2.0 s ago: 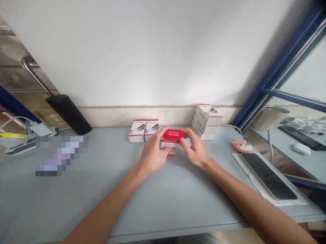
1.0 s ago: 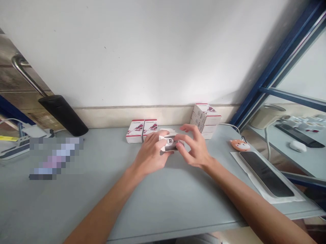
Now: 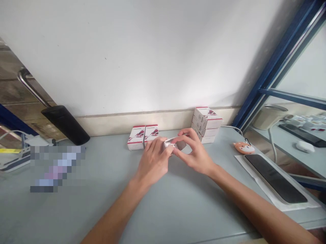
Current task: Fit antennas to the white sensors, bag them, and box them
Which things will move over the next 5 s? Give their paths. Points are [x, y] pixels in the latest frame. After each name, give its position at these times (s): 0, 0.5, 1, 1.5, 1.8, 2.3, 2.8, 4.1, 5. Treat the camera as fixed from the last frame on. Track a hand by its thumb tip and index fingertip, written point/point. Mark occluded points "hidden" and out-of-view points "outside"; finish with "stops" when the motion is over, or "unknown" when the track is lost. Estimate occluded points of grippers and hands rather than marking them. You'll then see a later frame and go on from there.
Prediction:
red and white sensor box: [172, 144] [163, 141] [169, 142] [167, 141] [167, 141] [167, 140] [166, 140] [176, 140] [181, 132]
white mounting bracket: [177, 137] [182, 132] hidden hidden hidden [184, 144] stops
small white bracket joint: hidden hidden hidden hidden hidden [183, 135] [190, 141] hidden [191, 144]
left hand: [165, 150]/[174, 149] [164, 147]/[161, 140] [166, 148]/[169, 145] [166, 148]/[169, 144] [166, 148]/[168, 144] [165, 147]/[165, 141] [164, 147]/[164, 141] [175, 150]/[178, 138] [178, 133]/[189, 127]
right hand: [173, 148]/[172, 143] [185, 134]/[188, 133] [178, 148]/[173, 144] [178, 145]/[174, 144] [177, 146]/[176, 147] [185, 135]/[185, 135] [192, 142]/[190, 143] [192, 133]/[188, 135] [256, 115]/[251, 116]

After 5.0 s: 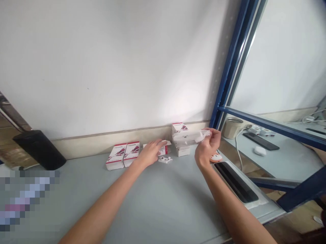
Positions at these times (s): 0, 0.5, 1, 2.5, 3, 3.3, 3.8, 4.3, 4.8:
red and white sensor box: [160, 148] [150, 151] stops
white motion sensor with antenna: [187, 138] [160, 160] [148, 169] [151, 182] [149, 181] [149, 181] [159, 184] [136, 181] [135, 180]
clear plastic bag: [193, 138] [162, 156] [156, 163] [153, 140] stops
left hand: [157, 149]/[167, 143] [155, 168]/[159, 159] [144, 171]/[155, 170] [146, 174]/[157, 174] [144, 178]/[154, 173] [143, 175]/[156, 180] [152, 176]/[164, 183] [133, 173]/[145, 176] [129, 179]/[140, 175]
right hand: [210, 131]/[207, 132] [172, 139]/[171, 143] [154, 142]/[160, 148] [161, 147]/[163, 156] [156, 155]/[152, 168] [182, 130]/[180, 140] [207, 115]/[206, 126] [193, 125]/[196, 137] [187, 127]/[188, 127]

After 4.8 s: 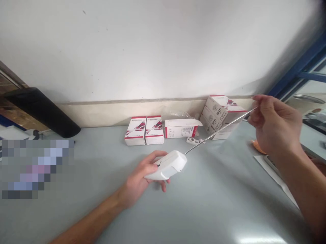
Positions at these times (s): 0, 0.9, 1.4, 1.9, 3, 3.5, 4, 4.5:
white motion sensor with antenna: [167, 166] [159, 163] [136, 144] [156, 161] [155, 158] [170, 152] [169, 152] [168, 155]
clear plastic bag: [180, 115] [180, 115] [179, 111] [187, 139] [165, 134] [171, 141] [169, 145] [167, 153]
left hand: [159, 165]/[170, 159] [152, 157]/[166, 155] [130, 141]/[139, 137] [149, 158]/[161, 153] [147, 152]/[160, 152] [159, 159]/[163, 147] [164, 166]/[165, 151] [166, 168]/[167, 155]
right hand: [262, 97]/[252, 99] [193, 136]/[182, 127] [188, 106]/[184, 108] [202, 132]/[195, 133] [197, 144]/[199, 147] [171, 165]/[173, 156] [172, 165]/[175, 158] [169, 175]/[170, 160]

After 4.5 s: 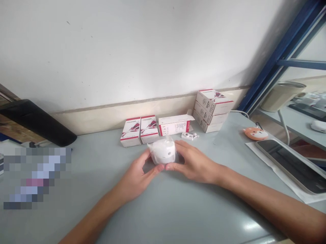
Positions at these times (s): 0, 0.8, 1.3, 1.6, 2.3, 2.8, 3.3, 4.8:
red and white sensor box: [175, 125] [175, 125] [175, 125] [175, 125] [175, 125] [175, 125] [175, 125] [177, 114]
white motion sensor with antenna: [163, 151] [158, 155] [145, 146] [146, 148] [161, 151] [158, 154] [163, 154] [237, 87]
clear plastic bag: [162, 149] [157, 153] [149, 147] [151, 149] [163, 150] [159, 153] [163, 154] [249, 83]
left hand: [161, 163]/[162, 151] [167, 168]/[163, 159] [150, 147]/[152, 134] [155, 150]/[157, 138] [153, 160]/[156, 143] [151, 149]/[149, 140] [150, 176]/[161, 143] [183, 116]/[177, 104]
right hand: [164, 169]/[165, 155] [168, 174]/[169, 168] [165, 158]/[165, 141] [159, 165]/[163, 143] [178, 141]/[182, 148] [177, 141]/[179, 150] [174, 140]/[177, 145] [221, 98]/[253, 77]

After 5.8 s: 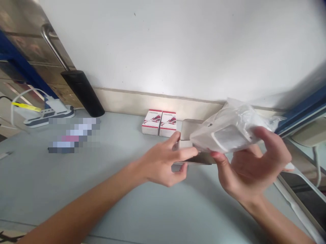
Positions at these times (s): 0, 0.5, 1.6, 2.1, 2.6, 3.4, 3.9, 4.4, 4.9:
red and white sensor box: [194, 150] [189, 152] [194, 147] [190, 146] [187, 142] [192, 145] [185, 138] [191, 148] [192, 148]
white motion sensor with antenna: [224, 134] [189, 136] [193, 148] hidden hidden hidden hidden hidden hidden
clear plastic bag: [232, 129] [189, 134] [193, 148] hidden hidden hidden hidden hidden hidden
white mounting bracket: hidden hidden [249, 124] [191, 156] [187, 142] [195, 152] [188, 139] hidden hidden
small white bracket joint: hidden hidden hidden hidden [214, 142] [203, 141] hidden hidden hidden
left hand: [183, 164]/[195, 155] [184, 159]/[179, 141] [186, 166]/[180, 160] [184, 163]/[190, 158] [179, 153]/[178, 147] [183, 155]/[186, 158] [183, 152]/[182, 141] [185, 153]/[195, 138] [183, 154]/[192, 143]
right hand: [212, 152]/[262, 130] [202, 157]/[198, 135] [231, 138]/[249, 127] [202, 160]/[197, 159] [216, 139]/[211, 137] [207, 142]/[207, 143] [209, 143]/[207, 130] [217, 140]/[224, 118] [213, 141]/[207, 132]

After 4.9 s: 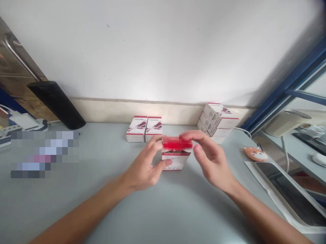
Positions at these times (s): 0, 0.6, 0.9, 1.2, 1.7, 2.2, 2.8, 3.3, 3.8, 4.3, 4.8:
red and white sensor box: [175, 152] [169, 149] [162, 142] [144, 131] [133, 118] [138, 118] [136, 121] [136, 117] stops
red and white sensor box: [220, 115] [220, 115] [220, 115] [220, 115] [220, 115] [220, 115] [191, 110] [172, 138] [174, 142] [168, 141] [171, 155]
left hand: [168, 160]/[174, 148] [165, 153]/[160, 140] [155, 136]/[145, 129] [132, 127]/[130, 122] [128, 123]/[130, 119] [140, 127]/[132, 115] [138, 129]/[127, 116] [156, 143]/[156, 128] [142, 131]/[147, 130] [158, 142]/[153, 131] [171, 170]/[170, 158]
right hand: [192, 145]/[187, 136] [175, 163]/[174, 137] [171, 163]/[177, 133] [149, 150]/[147, 132] [135, 134]/[125, 123] [195, 122]/[189, 107] [201, 118]/[201, 109] [187, 131]/[173, 136] [187, 132]/[177, 138] [186, 134]/[176, 137] [179, 162]/[169, 146]

